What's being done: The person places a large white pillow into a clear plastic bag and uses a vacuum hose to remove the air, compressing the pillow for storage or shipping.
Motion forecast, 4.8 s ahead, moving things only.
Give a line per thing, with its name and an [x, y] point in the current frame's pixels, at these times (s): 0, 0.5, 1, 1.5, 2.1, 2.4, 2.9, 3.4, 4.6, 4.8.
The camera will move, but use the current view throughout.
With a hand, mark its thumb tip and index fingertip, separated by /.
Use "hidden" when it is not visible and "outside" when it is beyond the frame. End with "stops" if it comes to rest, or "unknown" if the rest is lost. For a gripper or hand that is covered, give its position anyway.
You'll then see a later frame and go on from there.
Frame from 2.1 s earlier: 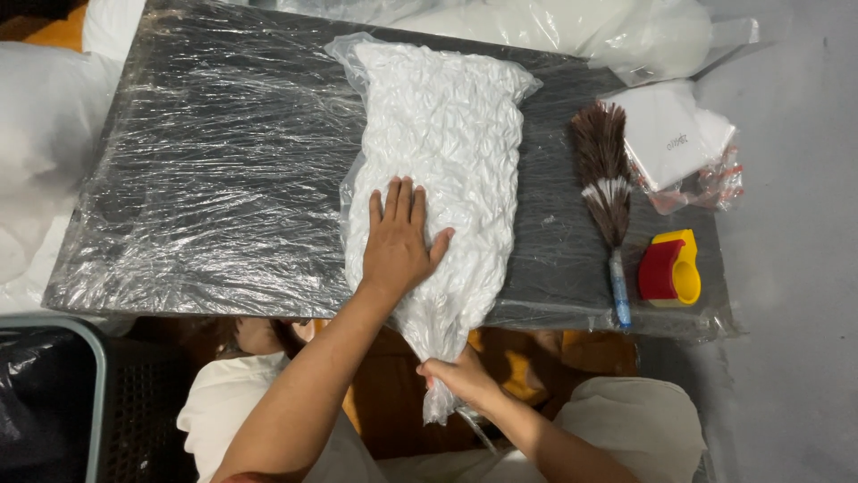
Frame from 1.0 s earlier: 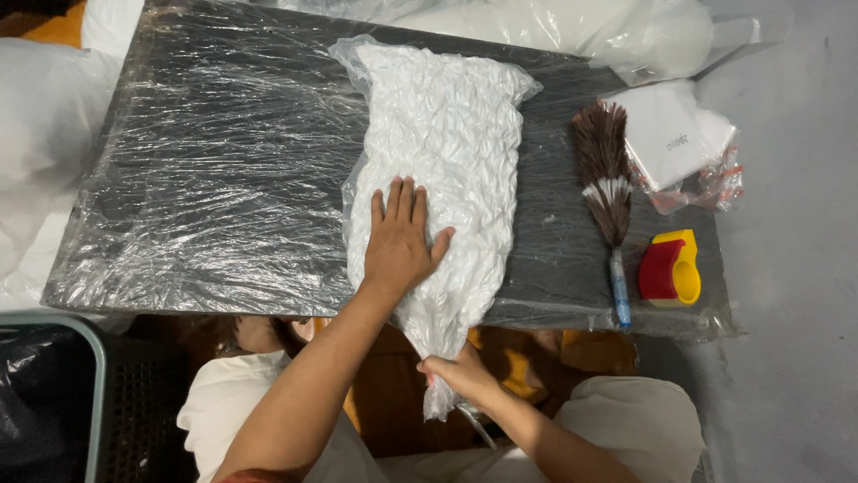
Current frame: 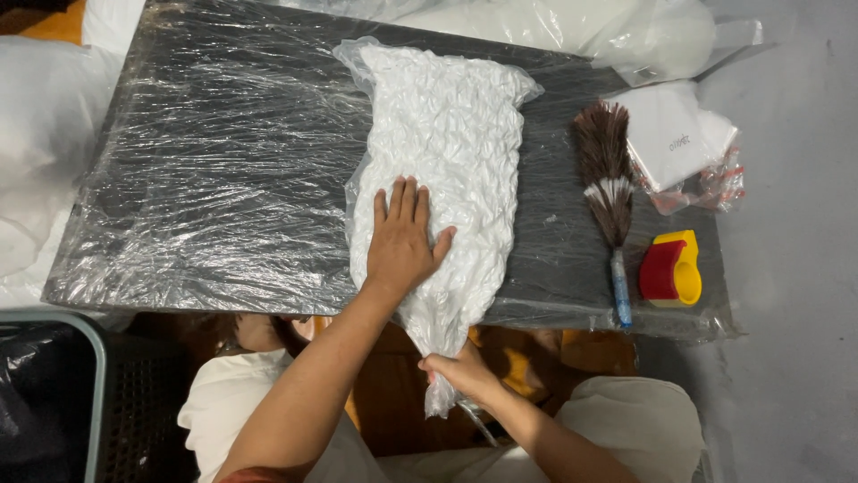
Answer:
left hand: [453, 227]/[420, 189] [452, 227]/[420, 190] [453, 227]/[420, 190] [452, 228]/[420, 190] [452, 227]/[420, 190] [452, 227]/[420, 190] [393, 190]/[368, 163] [345, 186]/[355, 194] [356, 130]/[353, 129] [352, 109]/[336, 107]
right hand: [429, 364]/[424, 349] [428, 364]/[425, 362] [429, 363]/[425, 353] [430, 363]/[426, 351] [431, 363]/[427, 345] [430, 363]/[432, 337] [429, 363]/[424, 351] [430, 361]/[431, 331] [428, 359]/[424, 353] [425, 360]/[419, 345]

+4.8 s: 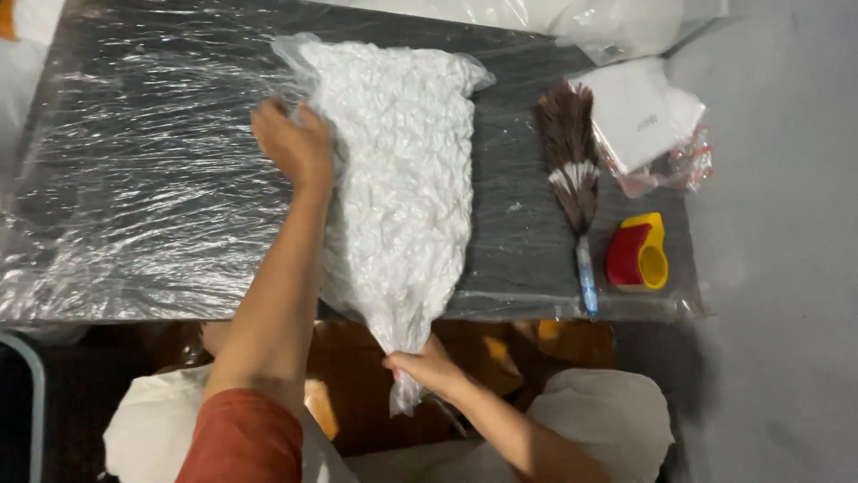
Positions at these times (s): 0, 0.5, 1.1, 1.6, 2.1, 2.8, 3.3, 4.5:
white pillow in clear plastic bag: [395, 181] [385, 185] [413, 185] [404, 195] [412, 199] [403, 198] [398, 206] [408, 205]
gray vacuum hose with nozzle: hidden hidden [447, 399] [445, 422] [454, 415] hidden hidden hidden
left hand: [304, 107]/[287, 105] [463, 201]/[466, 163] [446, 230]/[408, 180] [435, 241]/[399, 186] [429, 229]/[384, 173] [415, 109]/[378, 70] [433, 71]/[414, 41] [405, 70]/[361, 68]
right hand: [394, 363]/[389, 347] [373, 359]/[396, 330] [391, 352]/[394, 347] [395, 369]/[402, 376] [406, 371]/[411, 373] [400, 385]/[398, 352] [394, 396]/[390, 370] [405, 388]/[402, 363]

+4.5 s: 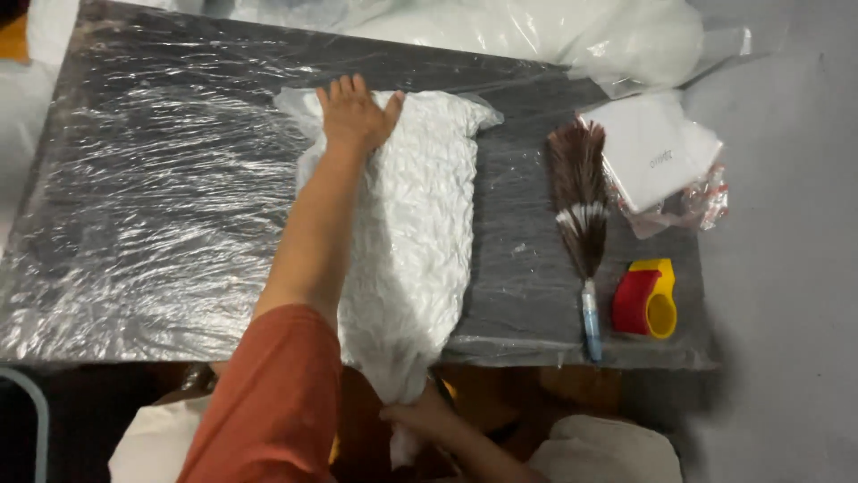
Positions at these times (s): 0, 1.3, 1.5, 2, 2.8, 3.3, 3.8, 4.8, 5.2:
white pillow in clear plastic bag: [399, 228] [389, 234] [391, 236] [393, 234] [393, 221] [393, 224] [392, 224] [394, 243] [390, 243]
gray vacuum hose with nozzle: hidden [420, 447] [421, 452] [421, 449] [429, 451] [427, 448] [429, 451] [419, 472] [415, 479]
left hand: [398, 92]/[355, 89] [329, 266]/[337, 282] [333, 266]/[334, 273] [327, 268]/[331, 281] [352, 289]/[293, 257] [437, 333]/[398, 262] [429, 320]/[394, 260] [421, 422]/[407, 392] [413, 429]/[392, 389]
right hand: [391, 414]/[391, 386] [392, 406]/[397, 400] [387, 413]/[395, 401] [391, 406]/[396, 397] [387, 404]/[395, 402] [383, 402]/[398, 401] [382, 403]/[383, 395] [371, 399]/[372, 386] [377, 382]/[371, 381]

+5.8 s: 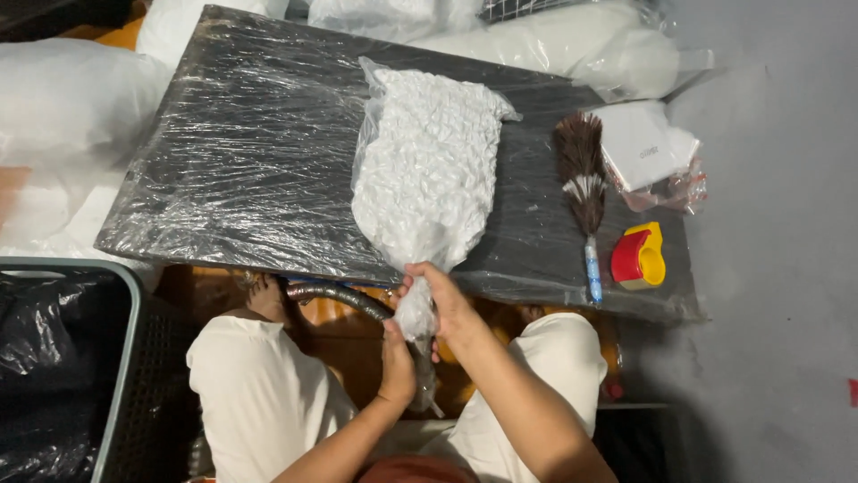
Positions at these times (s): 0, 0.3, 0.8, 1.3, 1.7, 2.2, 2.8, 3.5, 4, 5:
white pillow in clear plastic bag: [428, 170] [432, 166] [432, 165] [428, 164] [423, 162] [435, 151] [441, 156] [437, 161] [436, 157] [407, 175]
gray vacuum hose with nozzle: [421, 369] [417, 366] [415, 349] [411, 356] [409, 361] [436, 396] [372, 355] [410, 305] [408, 300] [456, 334]
left hand: [384, 322]/[423, 324] [410, 328]/[418, 333] [433, 346]/[420, 357] [426, 359]/[415, 364] [424, 367]/[410, 362] [443, 423]/[422, 404] [347, 334]/[361, 340] [418, 287]/[424, 283] [422, 291]/[424, 286] outside
right hand: [413, 269]/[412, 282] [421, 253]/[416, 262] [430, 240]/[420, 251] [426, 240]/[417, 249] [422, 248]/[414, 260] [453, 221]/[455, 224] [429, 256]/[449, 257] [423, 270]/[443, 270] [434, 269]/[453, 269] [425, 255]/[451, 259]

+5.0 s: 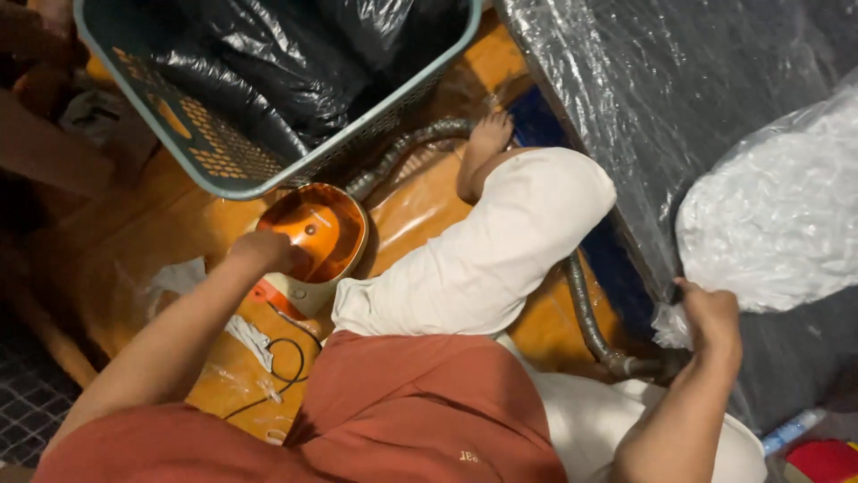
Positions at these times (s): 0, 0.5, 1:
white pillow in clear plastic bag: [780, 215] [788, 211] [834, 221]
left hand: [306, 259]/[279, 256] [305, 303]/[286, 305] [309, 304]/[306, 303]

